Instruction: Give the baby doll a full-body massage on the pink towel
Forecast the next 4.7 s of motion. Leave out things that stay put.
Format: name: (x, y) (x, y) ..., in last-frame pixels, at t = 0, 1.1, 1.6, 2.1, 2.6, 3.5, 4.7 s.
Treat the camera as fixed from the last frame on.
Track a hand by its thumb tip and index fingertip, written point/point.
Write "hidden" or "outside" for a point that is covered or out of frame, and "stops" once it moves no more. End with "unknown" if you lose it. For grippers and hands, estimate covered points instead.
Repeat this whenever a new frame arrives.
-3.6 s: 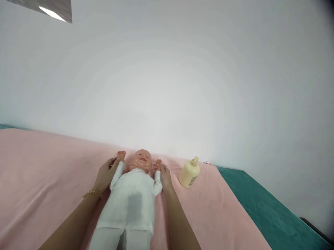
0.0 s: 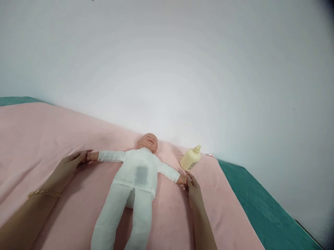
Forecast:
left hand: (89, 152)/(93, 151) (88, 153)/(91, 151) (95, 154)/(93, 153) (89, 151)/(92, 152) unknown

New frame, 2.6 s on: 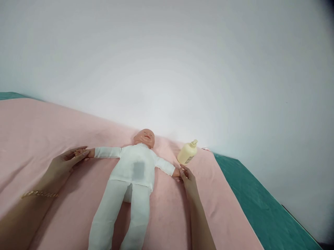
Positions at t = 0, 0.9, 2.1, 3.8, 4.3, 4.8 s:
right hand: (180, 169)/(180, 165) (181, 169)/(181, 165) (182, 168)/(181, 167) (184, 167)/(180, 169) stops

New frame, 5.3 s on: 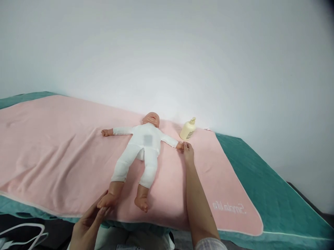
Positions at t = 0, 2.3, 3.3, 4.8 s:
left hand: (105, 203)/(108, 197) (110, 197)/(105, 181) (119, 181)/(114, 167) (107, 210)/(108, 192)
right hand: (184, 142)/(183, 144) (186, 140)/(185, 139) (170, 133)/(174, 128) (184, 140)/(183, 141)

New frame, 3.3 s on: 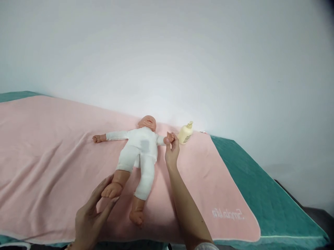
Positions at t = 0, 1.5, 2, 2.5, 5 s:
left hand: (113, 194)/(107, 179) (99, 228)/(100, 207) (100, 224)/(101, 204) (114, 181)/(106, 167) (115, 184)/(106, 168)
right hand: (168, 139)/(172, 133) (181, 145)/(179, 145) (181, 146)/(180, 146) (170, 144)/(173, 137) (167, 145)/(169, 136)

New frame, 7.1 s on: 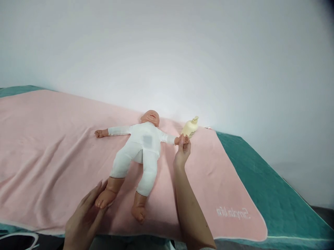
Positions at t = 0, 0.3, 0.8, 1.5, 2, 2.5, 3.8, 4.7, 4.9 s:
left hand: (104, 202)/(101, 183) (113, 176)/(107, 159) (127, 160)/(118, 146) unknown
right hand: (182, 140)/(184, 136) (160, 146)/(158, 137) (152, 149)/(146, 143) (186, 142)/(185, 140) (186, 143)/(183, 145) (173, 141)/(176, 135) (183, 141)/(184, 138) (185, 141)/(185, 139) (174, 141)/(176, 136)

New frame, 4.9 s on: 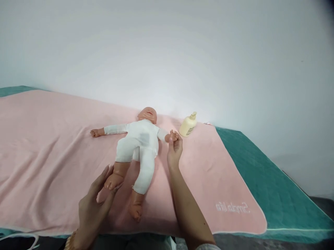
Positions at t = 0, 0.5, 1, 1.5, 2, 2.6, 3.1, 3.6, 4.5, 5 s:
left hand: (114, 182)/(107, 168) (122, 159)/(107, 145) (114, 182)/(102, 169) (103, 217)/(99, 201) (103, 215)/(101, 198) (118, 175)/(107, 161) (117, 179)/(107, 165) (105, 213)/(104, 193) (95, 140)/(97, 139) (96, 125)/(100, 125)
right hand: (172, 138)/(174, 133) (151, 147)/(146, 139) (175, 137)/(177, 132) (184, 142)/(182, 140) (184, 138)/(182, 137) (153, 147)/(147, 139) (157, 144)/(154, 136) (184, 139)/(183, 141) (131, 238)/(147, 201) (138, 218)/(145, 199)

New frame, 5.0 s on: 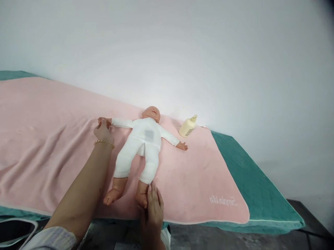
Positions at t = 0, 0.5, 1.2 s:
left hand: (103, 119)/(106, 119) (115, 116)/(110, 114) (140, 130)/(139, 127)
right hand: (142, 206)/(150, 189) (156, 192)/(159, 177) (156, 166)/(154, 153)

